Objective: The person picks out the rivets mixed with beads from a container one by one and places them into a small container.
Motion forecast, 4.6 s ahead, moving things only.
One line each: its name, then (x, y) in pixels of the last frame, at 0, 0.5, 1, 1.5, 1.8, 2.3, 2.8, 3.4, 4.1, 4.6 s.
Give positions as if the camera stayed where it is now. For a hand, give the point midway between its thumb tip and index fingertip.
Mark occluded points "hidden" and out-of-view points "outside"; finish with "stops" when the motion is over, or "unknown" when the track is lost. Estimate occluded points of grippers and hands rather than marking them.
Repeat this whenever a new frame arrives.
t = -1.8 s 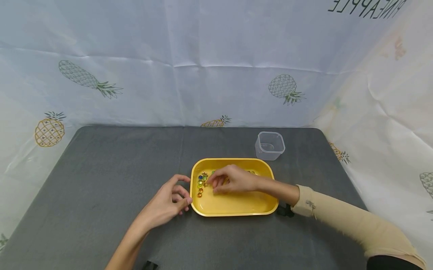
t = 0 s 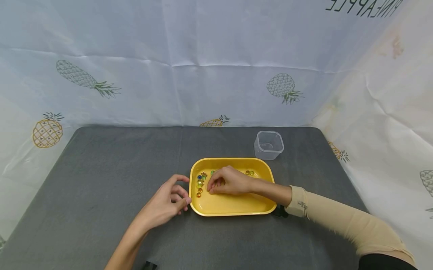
small metal rivet: (208, 191) (209, 191) (214, 183) (218, 176) (222, 170) (230, 160) (237, 152) (247, 143) (260, 138) (266, 136)
right hand: (208, 194) (209, 194) (214, 186) (220, 180) (224, 174) (232, 164) (239, 154) (250, 145) (264, 139) (269, 137)

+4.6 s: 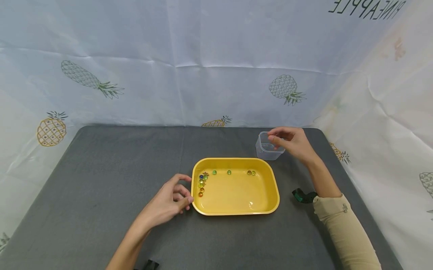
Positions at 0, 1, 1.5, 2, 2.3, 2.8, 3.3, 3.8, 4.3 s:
right hand: (271, 138) (272, 139) (271, 141) (270, 140) (270, 140) (261, 143) (241, 157) (225, 170) (218, 176)

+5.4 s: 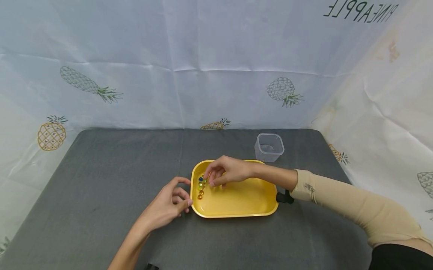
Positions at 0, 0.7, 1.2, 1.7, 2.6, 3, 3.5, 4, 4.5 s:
small metal rivet: hidden hidden hidden (204, 186) (207, 192) (211, 193) (215, 186) (220, 177) (227, 170)
right hand: (208, 185) (211, 191) (207, 191) (205, 192) (207, 195) (210, 195) (215, 190) (222, 181) (229, 174)

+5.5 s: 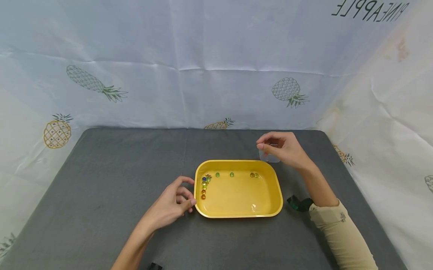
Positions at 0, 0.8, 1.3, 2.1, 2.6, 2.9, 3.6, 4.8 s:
small metal rivet: (256, 144) (271, 137) (271, 136) (268, 141) (267, 141) hidden hidden hidden
right hand: (260, 147) (274, 139) (274, 139) (271, 142) (270, 143) (270, 143) (267, 142) (241, 155)

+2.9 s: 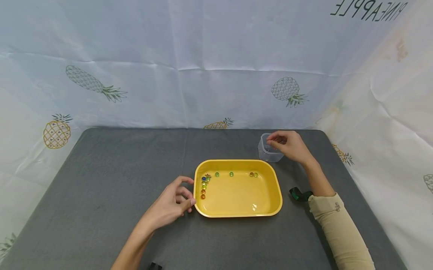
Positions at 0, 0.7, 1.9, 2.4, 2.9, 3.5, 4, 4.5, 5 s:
right hand: (269, 143) (266, 141) (241, 154) (229, 164) (219, 175) (214, 182) (212, 188) (210, 190) (210, 194)

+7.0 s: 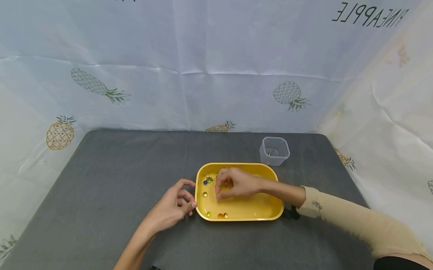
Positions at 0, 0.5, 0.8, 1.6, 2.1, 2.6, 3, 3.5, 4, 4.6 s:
small metal rivet: (218, 198) (220, 188) (230, 184) (244, 162) (256, 153) (263, 148) (270, 143) (272, 141) stops
right hand: (217, 199) (221, 192) (230, 187) (247, 165) (260, 156) (267, 150) (273, 145) (275, 144) stops

